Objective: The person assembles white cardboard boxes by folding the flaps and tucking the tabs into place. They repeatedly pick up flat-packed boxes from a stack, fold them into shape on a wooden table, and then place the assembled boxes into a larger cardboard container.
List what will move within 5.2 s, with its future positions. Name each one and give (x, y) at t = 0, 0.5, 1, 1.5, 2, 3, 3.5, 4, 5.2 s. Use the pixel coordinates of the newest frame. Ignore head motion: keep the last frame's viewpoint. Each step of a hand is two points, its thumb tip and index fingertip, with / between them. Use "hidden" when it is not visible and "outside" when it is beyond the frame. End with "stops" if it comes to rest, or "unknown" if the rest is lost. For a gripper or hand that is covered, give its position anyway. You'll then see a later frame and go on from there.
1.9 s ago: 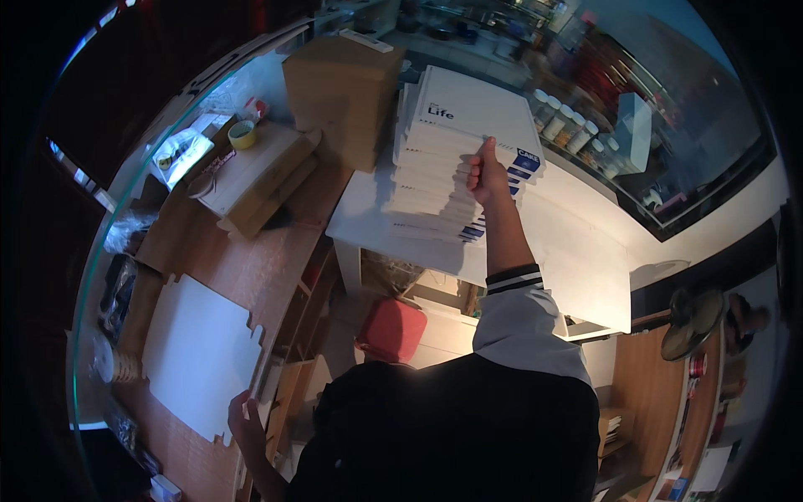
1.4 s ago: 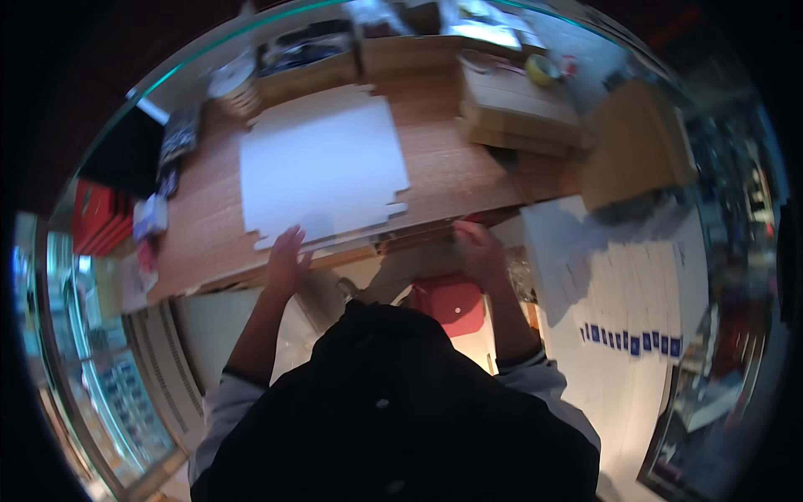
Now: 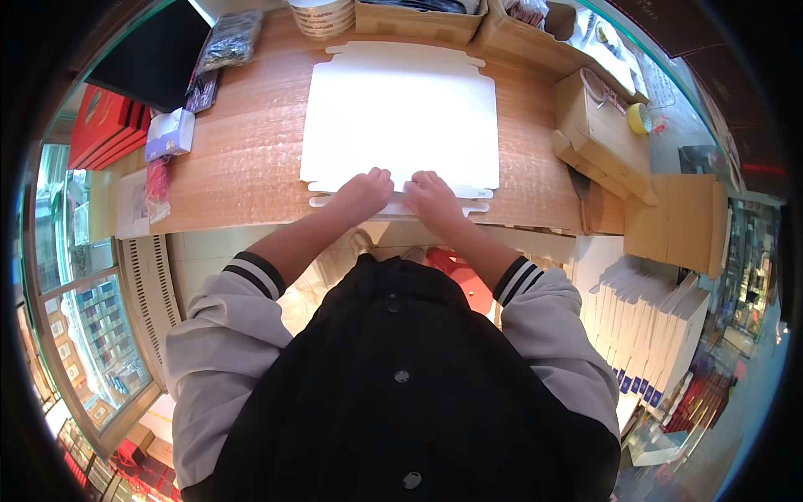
white foldable cardboard box lid: (401, 122) (411, 117) (434, 113) (468, 133) (461, 134) (415, 125) (418, 114) (415, 110) (423, 139)
left hand: (382, 195)/(378, 191) (371, 171)/(360, 165) (357, 171)/(347, 179) (375, 184)/(383, 165) (381, 227)/(383, 193) (378, 201)/(379, 192) (362, 175)/(350, 171) (374, 173)/(365, 180) (381, 215)/(388, 199)
right hand: (410, 198)/(413, 192) (438, 171)/(451, 165) (446, 173)/(450, 181) (501, 144)/(500, 150) (482, 192)/(468, 182) (420, 200)/(424, 194) (441, 179)/(454, 173) (447, 180)/(452, 190) (439, 218)/(439, 217)

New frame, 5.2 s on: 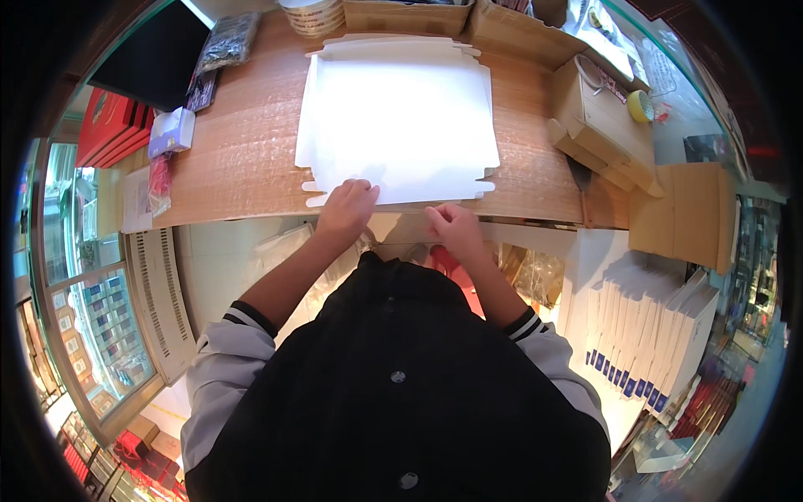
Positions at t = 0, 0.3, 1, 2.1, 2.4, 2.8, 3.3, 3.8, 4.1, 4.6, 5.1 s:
white foldable cardboard box lid: (401, 123) (395, 118) (406, 107) (402, 105) (401, 104) (401, 107) (411, 106) (412, 130) (398, 118) (404, 109) (405, 107)
left hand: (371, 205)/(378, 189) (355, 195)/(362, 187) (368, 179)/(366, 176) (372, 169)/(369, 168) (374, 159)/(363, 169) (343, 159)/(335, 165) (404, 181)/(414, 167) (389, 220)/(396, 197) (361, 199)/(370, 185) (370, 181)/(369, 178) (369, 177)/(358, 173)
right hand: (430, 208)/(432, 208) (428, 197)/(430, 192) (399, 184)/(403, 178) (423, 160)/(435, 154) (402, 163)/(412, 172) (440, 159)/(449, 173) (529, 147)/(518, 145) (457, 201)/(448, 195) (427, 200)/(430, 192) (424, 177)/(429, 168) (418, 184)/(422, 181)

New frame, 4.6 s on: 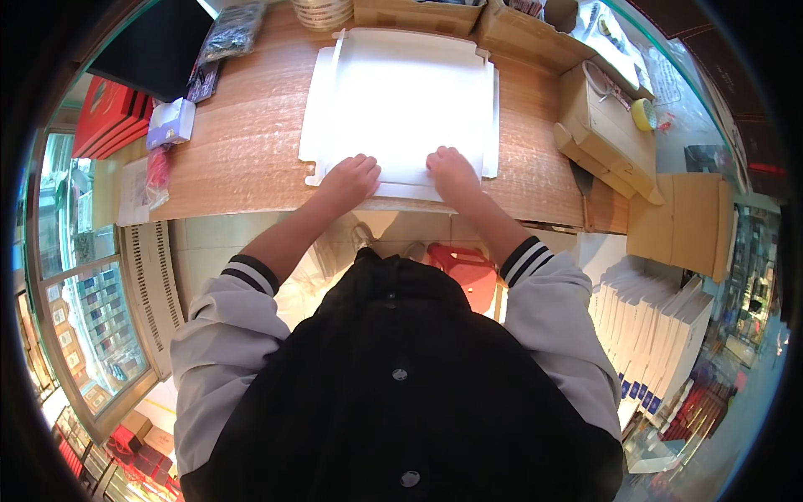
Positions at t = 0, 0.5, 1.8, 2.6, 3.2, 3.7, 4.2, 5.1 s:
white foldable cardboard box lid: (409, 108) (410, 106) (409, 106) (406, 118) (403, 114) (413, 120) (405, 124) (407, 124)
left hand: (373, 180)/(371, 177) (371, 175)/(361, 171) (399, 168)/(394, 154) (401, 185)/(405, 179) (323, 169)/(321, 147) (326, 163)/(331, 164) (324, 198)/(327, 195) (350, 188)/(343, 185)
right hand: (427, 177)/(432, 168) (420, 184)/(425, 181) (497, 182)/(496, 175) (470, 201)/(468, 195) (494, 207)/(495, 201) (496, 207)/(499, 201) (479, 202)/(477, 198) (456, 195)/(459, 191)

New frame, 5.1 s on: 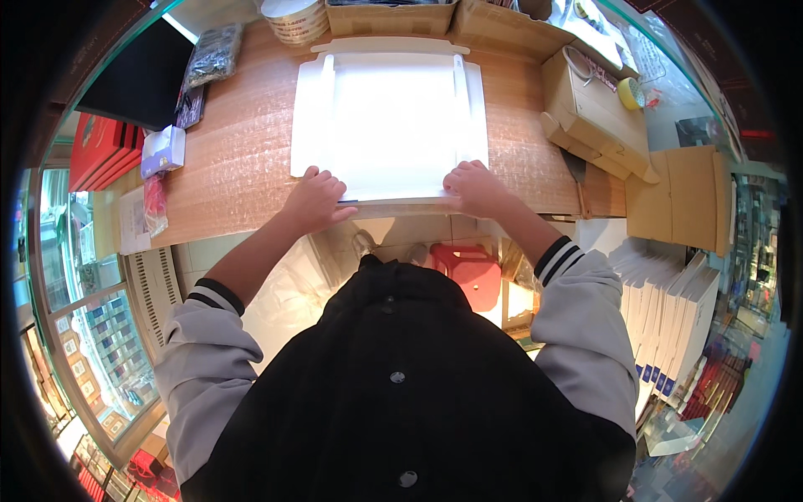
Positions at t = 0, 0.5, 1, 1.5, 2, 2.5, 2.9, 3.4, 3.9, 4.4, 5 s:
white foldable cardboard box lid: (394, 129) (411, 123) (424, 130) (385, 126) (411, 150) (416, 139) (412, 136) (413, 139) (404, 123) (391, 131) (394, 131)
left hand: (344, 198)/(337, 195) (401, 211)/(395, 205) (378, 214)/(377, 212) (368, 208)/(376, 205) (350, 217)/(359, 216) (330, 177)/(323, 176) (339, 179)/(325, 181) (327, 186)/(331, 176) (314, 174)/(317, 168) (317, 197)/(320, 188) (327, 194)/(328, 190)
right hand: (450, 195)/(453, 190) (418, 208)/(419, 202) (415, 208)/(415, 206) (407, 215)/(404, 209) (421, 214)/(418, 196) (490, 154)/(489, 147) (476, 176)/(490, 161) (481, 198)/(482, 190) (479, 189)/(475, 184) (464, 194)/(460, 186) (461, 192)/(454, 187)

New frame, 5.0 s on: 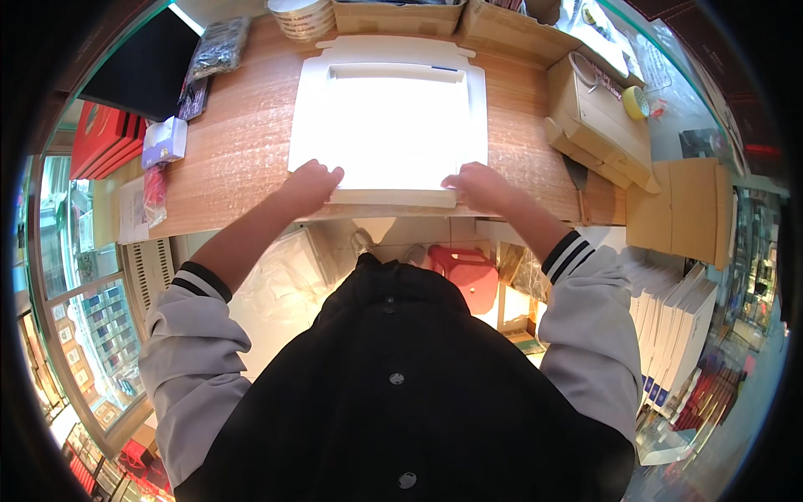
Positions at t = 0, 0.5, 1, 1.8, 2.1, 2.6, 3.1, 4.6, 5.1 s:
white foldable cardboard box lid: (395, 132) (395, 132) (415, 128) (417, 135) (417, 136) (361, 120) (360, 123) (365, 116) (365, 116)
left hand: (326, 192)/(328, 189) (344, 192)/(337, 187) (393, 213)/(386, 206) (382, 217)/(387, 207) (366, 203)/(364, 201) (360, 191)/(360, 189) (356, 190)/(358, 189) (464, 310)/(482, 298) (344, 288)/(354, 285)
right hand: (460, 196)/(453, 190) (452, 195)/(454, 190) (412, 207)/(413, 203) (420, 209)/(420, 207) (414, 201)/(410, 202) (394, 206)/(390, 197) (404, 213)/(401, 196) (407, 2)/outside (215, 168)/(214, 146)

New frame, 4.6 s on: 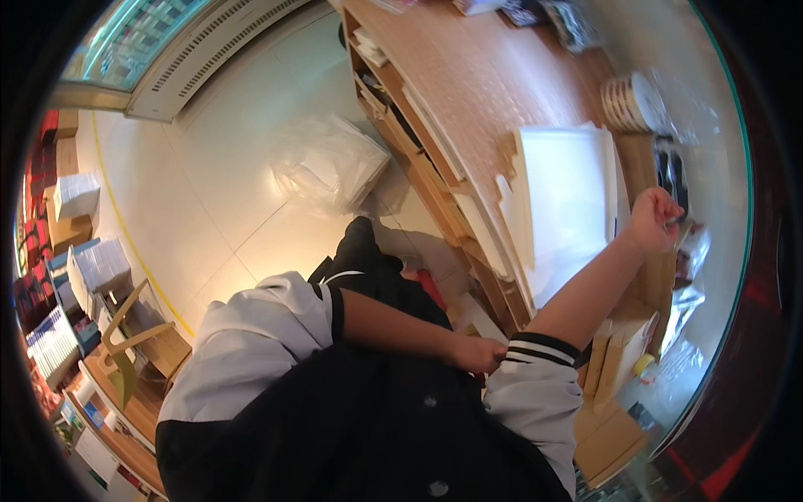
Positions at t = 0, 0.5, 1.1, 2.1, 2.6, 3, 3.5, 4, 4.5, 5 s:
white foldable cardboard box lid: (565, 195) (565, 195) (565, 195) (565, 195) (565, 195) (565, 195) (573, 211) (581, 230) (567, 333) (564, 464)
white square cake box base: (344, 163) (344, 163) (347, 175) (259, 150) (523, 150) (543, 197) (559, 185) (576, 217) (560, 312) hidden
left hand: (501, 377)/(515, 381) (429, 263)/(435, 268) (321, 189)/(310, 196) (271, 164)/(255, 168) (446, 235)/(453, 156) (482, 135)/(472, 129) (527, 122)/(515, 111) (537, 156)/(527, 152) (588, 253)/(588, 231) (531, 437)/(535, 461)
right hand: (680, 222)/(683, 212) (502, 75)/(517, 63) (488, 122)/(507, 99) (471, 136)/(487, 111) (449, 289)/(475, 248) (539, 274)/(537, 265) (538, 254)/(543, 259) (554, 307)/(558, 297) (504, 399)/(525, 387) (516, 499)/(525, 479)

